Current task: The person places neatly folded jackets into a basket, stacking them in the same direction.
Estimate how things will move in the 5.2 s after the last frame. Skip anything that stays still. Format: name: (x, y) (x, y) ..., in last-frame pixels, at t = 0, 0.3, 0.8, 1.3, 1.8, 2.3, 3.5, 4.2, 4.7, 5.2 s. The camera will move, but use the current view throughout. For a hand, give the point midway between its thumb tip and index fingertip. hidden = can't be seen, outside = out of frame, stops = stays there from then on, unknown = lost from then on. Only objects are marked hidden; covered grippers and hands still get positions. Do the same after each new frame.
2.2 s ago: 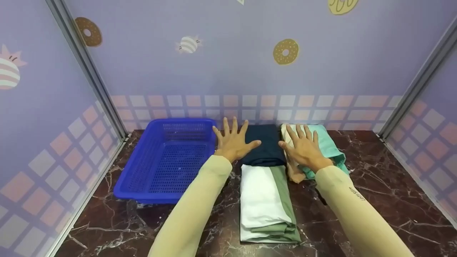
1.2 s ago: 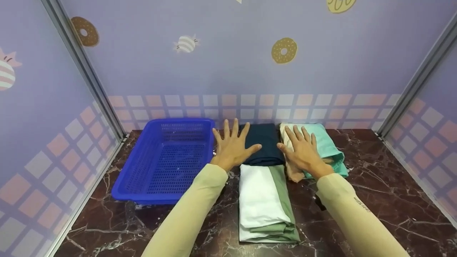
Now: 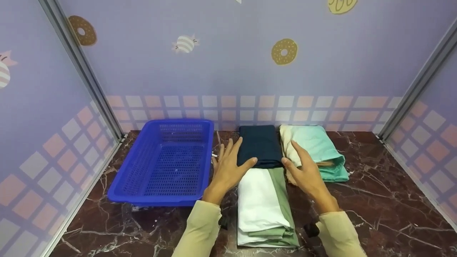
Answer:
folded white and green jacket: (266, 207) (266, 207) (266, 207) (266, 207) (266, 207) (265, 207) (264, 207) (263, 206) (261, 203) (261, 191)
left hand: (246, 144) (244, 148) (243, 153) (245, 163) (243, 176) (245, 182) (246, 181) (246, 181) (244, 177) (242, 168)
right hand: (285, 147) (286, 152) (284, 163) (281, 174) (276, 185) (274, 183) (272, 182) (272, 185) (272, 182) (275, 172)

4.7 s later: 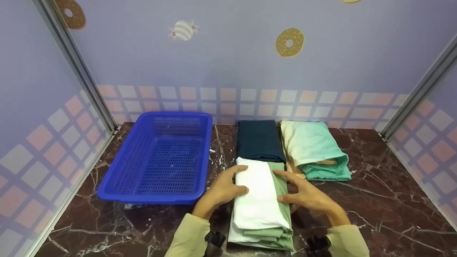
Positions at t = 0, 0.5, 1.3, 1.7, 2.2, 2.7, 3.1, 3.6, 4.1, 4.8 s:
folded white and green jacket: (261, 203) (261, 191) (250, 181) (239, 175) (226, 166) (208, 156) (198, 155) (187, 155) (174, 154) (167, 154)
left hand: (244, 175) (243, 166) (233, 157) (224, 149) (208, 140) (187, 135) (177, 133) (164, 134) (151, 134) (145, 135)
right hand: (273, 181) (277, 171) (270, 164) (262, 158) (249, 149) (229, 141) (218, 141) (204, 141) (193, 140) (186, 141)

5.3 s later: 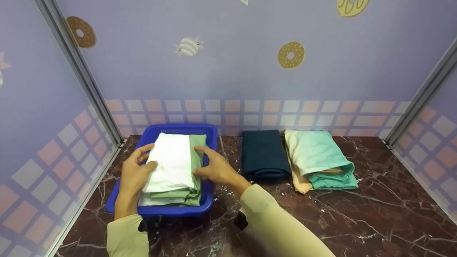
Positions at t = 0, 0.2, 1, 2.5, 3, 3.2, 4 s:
folded white and green jacket: (175, 169) (175, 169) (173, 177) (178, 178) stops
left hand: (153, 151) (154, 151) (157, 159) (193, 152) (213, 152) (223, 150) (248, 150)
right hand: (192, 157) (191, 158) (188, 164) (220, 151) (235, 151) (245, 151) (270, 147)

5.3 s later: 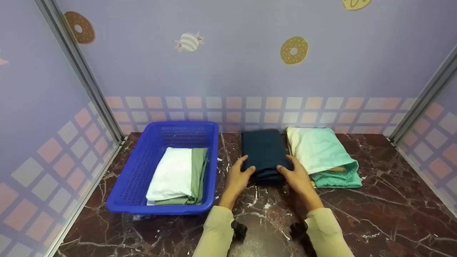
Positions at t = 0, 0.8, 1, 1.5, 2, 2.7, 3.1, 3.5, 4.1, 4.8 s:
folded dark teal jacket: (264, 154) (260, 169) (259, 169) (261, 176) (262, 179) (273, 172) (276, 165) (277, 163) (273, 162) (268, 162)
left hand: (248, 158) (242, 162) (242, 163) (243, 165) (243, 167) (252, 161) (254, 156) (253, 152) (249, 151) (242, 149)
right hand: (280, 157) (280, 162) (279, 162) (275, 163) (275, 164) (284, 157) (288, 152) (289, 149) (287, 147) (281, 148)

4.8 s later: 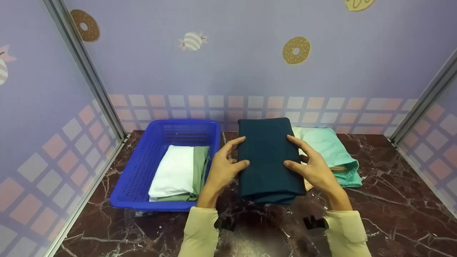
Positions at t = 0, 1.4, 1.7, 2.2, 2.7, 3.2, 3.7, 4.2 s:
folded dark teal jacket: (269, 160) (238, 159) (230, 157) (215, 155) (197, 152) (186, 154) (179, 161) (178, 164)
left hand: (244, 147) (214, 145) (207, 142) (192, 140) (176, 135) (165, 136) (161, 144) (158, 147)
right hand: (283, 146) (255, 145) (248, 144) (234, 143) (219, 141) (206, 143) (201, 149) (197, 154)

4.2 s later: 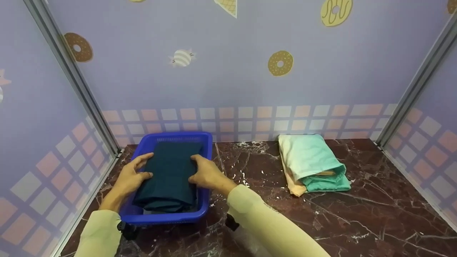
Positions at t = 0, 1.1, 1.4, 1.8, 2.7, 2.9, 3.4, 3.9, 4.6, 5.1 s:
left hand: (151, 160) (155, 156) (165, 151) (181, 152) (224, 149) (230, 148) (241, 151) (253, 157) (277, 158) (288, 169)
right hand: (190, 165) (191, 161) (203, 157) (221, 157) (261, 159) (265, 158) (280, 154) (300, 151) (331, 154) (331, 163)

